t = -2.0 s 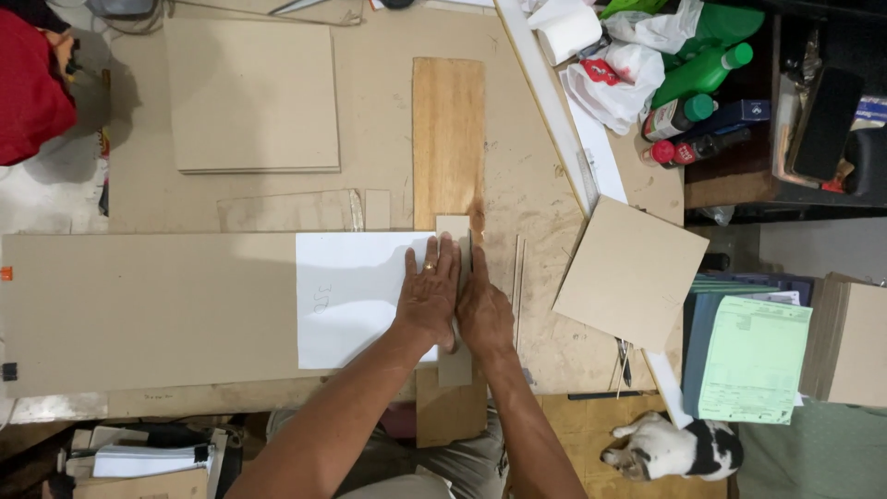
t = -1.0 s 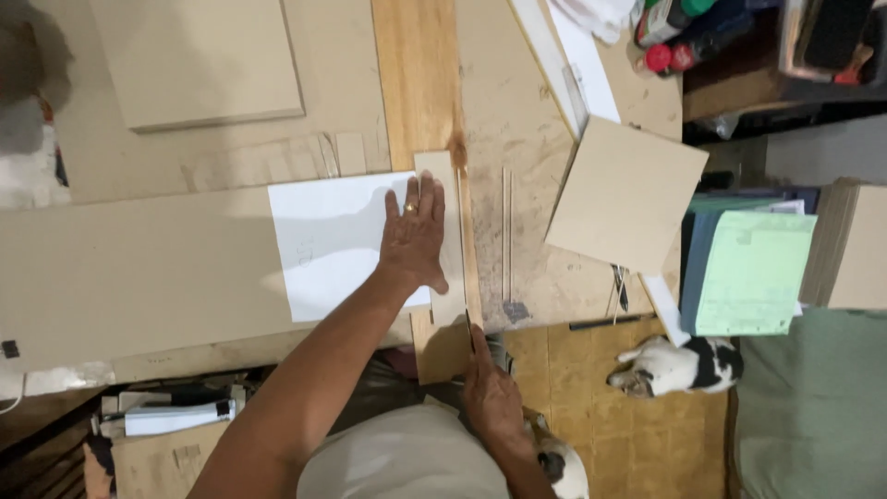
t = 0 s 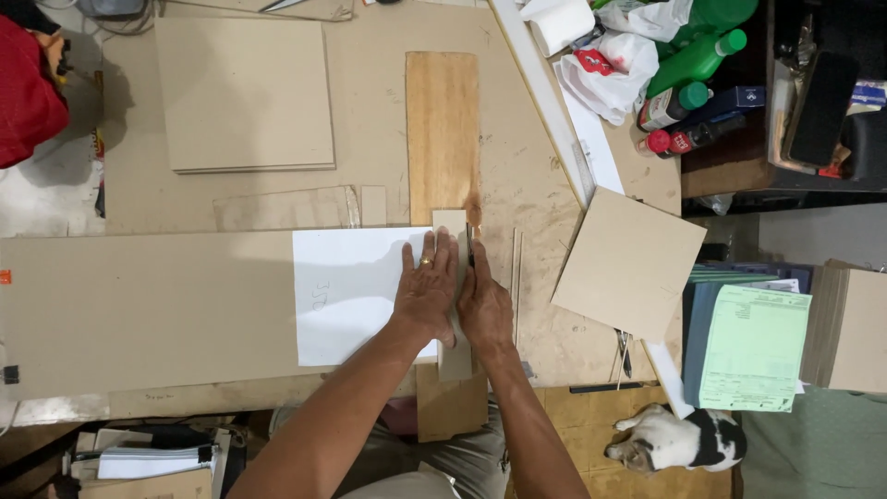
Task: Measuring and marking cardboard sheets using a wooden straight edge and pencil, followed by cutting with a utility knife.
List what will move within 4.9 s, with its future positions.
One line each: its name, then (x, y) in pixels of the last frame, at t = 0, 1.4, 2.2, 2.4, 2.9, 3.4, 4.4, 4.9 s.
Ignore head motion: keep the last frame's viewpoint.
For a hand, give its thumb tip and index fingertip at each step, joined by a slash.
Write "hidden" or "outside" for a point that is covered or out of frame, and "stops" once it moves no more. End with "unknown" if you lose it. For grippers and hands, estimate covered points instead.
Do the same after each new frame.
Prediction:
black utility knife: (471, 252) (478, 395) (472, 253) (470, 254) (471, 304) (477, 398) (536, 340) (563, 367)
thin cardboard sliver: hidden hidden hidden hidden hidden (472, 295) (507, 302) (505, 309)
left hand: (448, 346)/(455, 244) (448, 352)/(454, 244) (452, 350)/(454, 246) (451, 348)/(455, 245) (443, 345)/(453, 245) (448, 353)/(454, 244) (449, 352)/(453, 244) (449, 352)/(458, 300)
right hand: (468, 274)/(474, 244) (479, 424)/(484, 386) (473, 276)/(479, 245) (470, 276)/(475, 247) (477, 325)/(477, 292) (477, 426)/(480, 389) (530, 357)/(535, 331) (543, 369)/(542, 379)

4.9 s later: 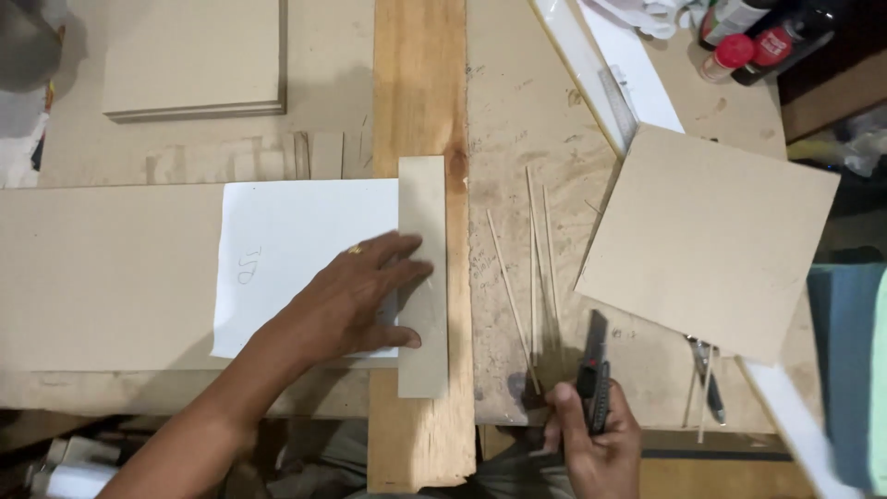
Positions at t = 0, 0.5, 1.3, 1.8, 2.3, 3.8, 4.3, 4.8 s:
black utility knife: (595, 381) (467, 404) outside (481, 441) (297, 379) outside outside outside
narrow cardboard strip: (423, 277) (430, 274) (628, 302) hidden hidden hidden hidden hidden
white paper sheet with handwriting: (308, 268) (308, 268) (345, 256) (382, 271) (123, 374) outside (104, 423) (185, 337)
left hand: (412, 343)/(425, 266) (391, 385)/(393, 358) (258, 286)/(217, 165) (272, 236)/(252, 179) outside outside outside (95, 366)/(103, 355)
right hand: (560, 383)/(561, 401) (429, 406)/(492, 362) (620, 450)/(639, 469) unknown

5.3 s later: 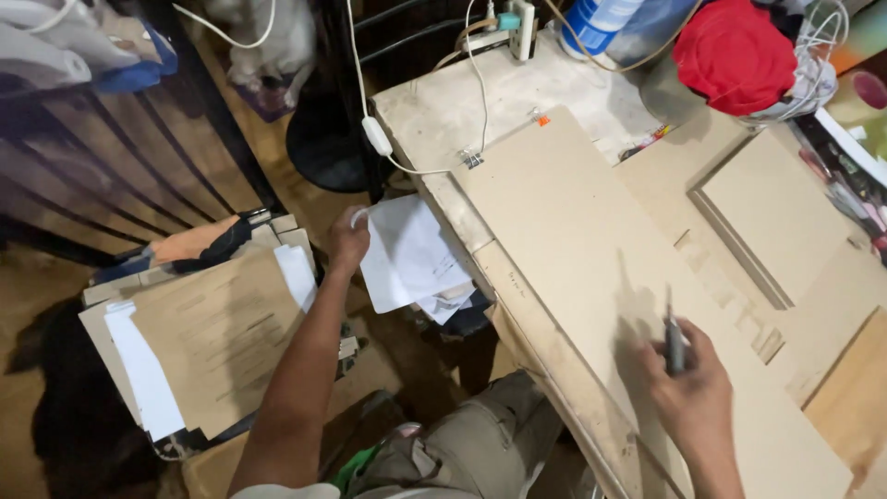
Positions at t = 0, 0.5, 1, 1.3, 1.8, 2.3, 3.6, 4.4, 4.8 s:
black utility knife: (674, 341) outside outside outside outside stops
white paper sheet with handwriting: (412, 252) (392, 272) (399, 390) (515, 314) (414, 366) (366, 346) (452, 184) (616, 165) (616, 165)
long cardboard sheet with binder clips: (631, 305) (631, 305) (631, 305) (631, 305) (631, 305) (631, 305) (646, 326) (631, 316) (631, 316)
left hand: (361, 216)/(364, 210) (366, 220)/(372, 214) (348, 295)/(364, 294) (497, 227)/(497, 216) (353, 274)/(352, 276) (283, 266)/(278, 284) (419, 143)/(412, 133) (446, 414)/(450, 376) outside/(526, 491)
right hand: (643, 347)/(666, 322) outside/(746, 496) outside outside (816, 425)/(862, 414) (472, 160)/(479, 158) (466, 182)/(487, 133) outside outside

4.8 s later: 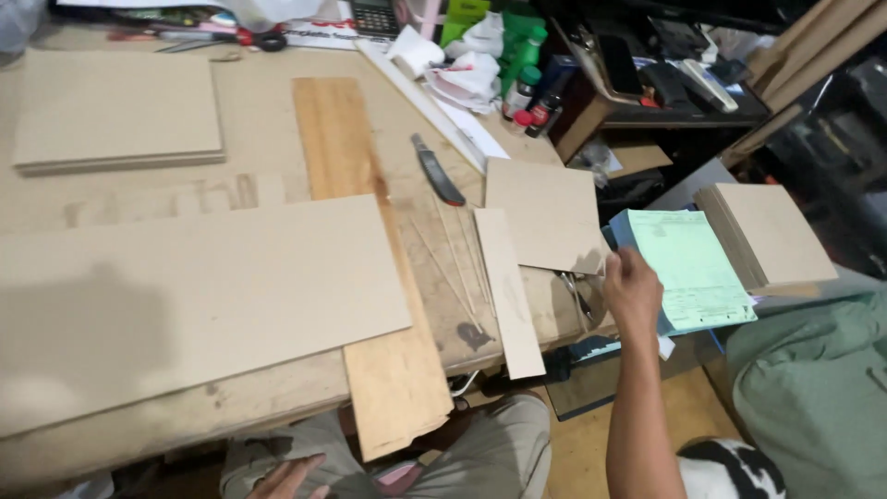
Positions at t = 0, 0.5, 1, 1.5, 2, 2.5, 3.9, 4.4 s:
square cardboard piece: (545, 215) (608, 187) (327, 254) (287, 258) (308, 253) (342, 250) (352, 246) (319, 268)
left hand: (327, 485)/(323, 453) (307, 474)/(308, 450) (320, 384)/(289, 318) (281, 377)/(263, 341) (264, 373)/(256, 358) (293, 366)/(271, 347) (395, 219)/(380, 201) (289, 256)/(261, 213)
right hand: (610, 259)/(616, 252) (667, 204)/(663, 206) (450, 259)/(449, 253) (415, 346)/(414, 319) (420, 343)/(414, 332) (420, 335)/(416, 321) (419, 333)/(417, 322) (412, 344)/(410, 330)

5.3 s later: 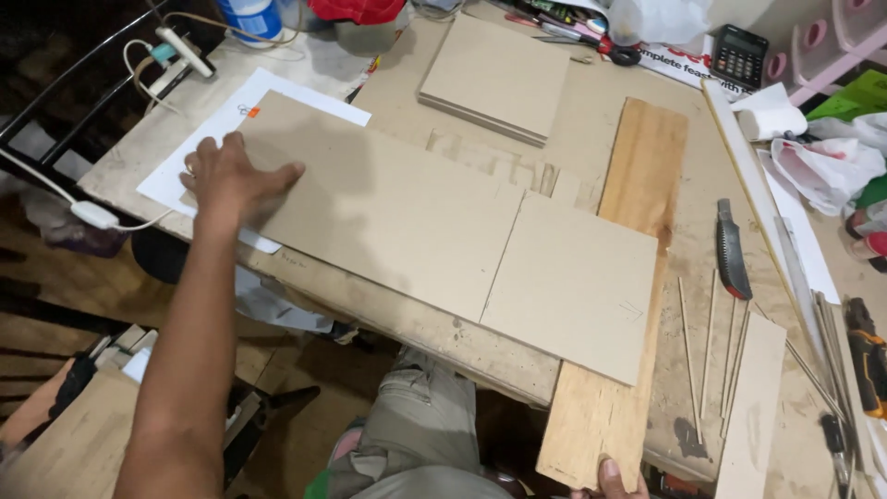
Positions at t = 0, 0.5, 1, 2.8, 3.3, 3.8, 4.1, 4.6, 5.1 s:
long cardboard sheet with binder clips: (423, 229) (442, 235) (485, 250) (508, 241) (501, 246) (498, 265) stops
square cardboard piece: (571, 284) (571, 284) (571, 284) (571, 284) (571, 284) (571, 284) (571, 284) (725, 343) (689, 334)
left hand: (302, 167)/(242, 144) (291, 161)/(245, 146) (331, 177)/(300, 174) (578, 193)/(573, 171) (580, 193)/(567, 186) (539, 329)/(569, 260) (484, 394)/(523, 342) (592, 337)/(605, 287) (633, 320)/(650, 250)

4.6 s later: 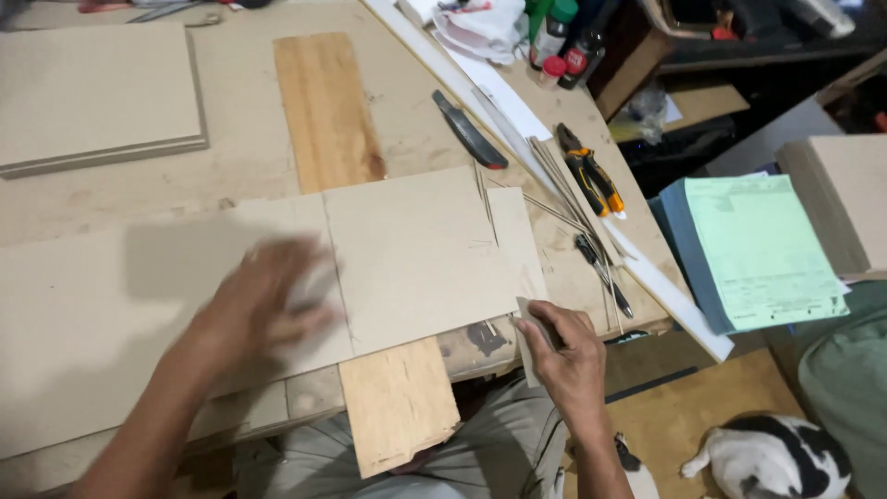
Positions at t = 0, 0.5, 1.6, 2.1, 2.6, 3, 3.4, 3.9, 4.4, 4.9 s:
narrow cardboard strip: (521, 277) (521, 277) (521, 277) (521, 277) (528, 259) (576, 256) stops
left hand: (333, 319)/(327, 259) (371, 271)/(360, 191) (439, 226)/(418, 165) (451, 194)/(442, 170) (501, 210)/(451, 167) (470, 187)/(453, 174) (451, 182)/(460, 169) (454, 171)/(454, 171) (459, 201)/(479, 183) (469, 189)/(478, 179)
right hand: (517, 329)/(527, 308) (514, 313)/(514, 301) (505, 318)/(508, 296) (524, 323)/(514, 305) (536, 324)/(538, 303) (509, 331)/(524, 308) (477, 323)/(501, 309) (479, 328)/(495, 315) (494, 330)/(499, 316) (513, 325)/(520, 299)

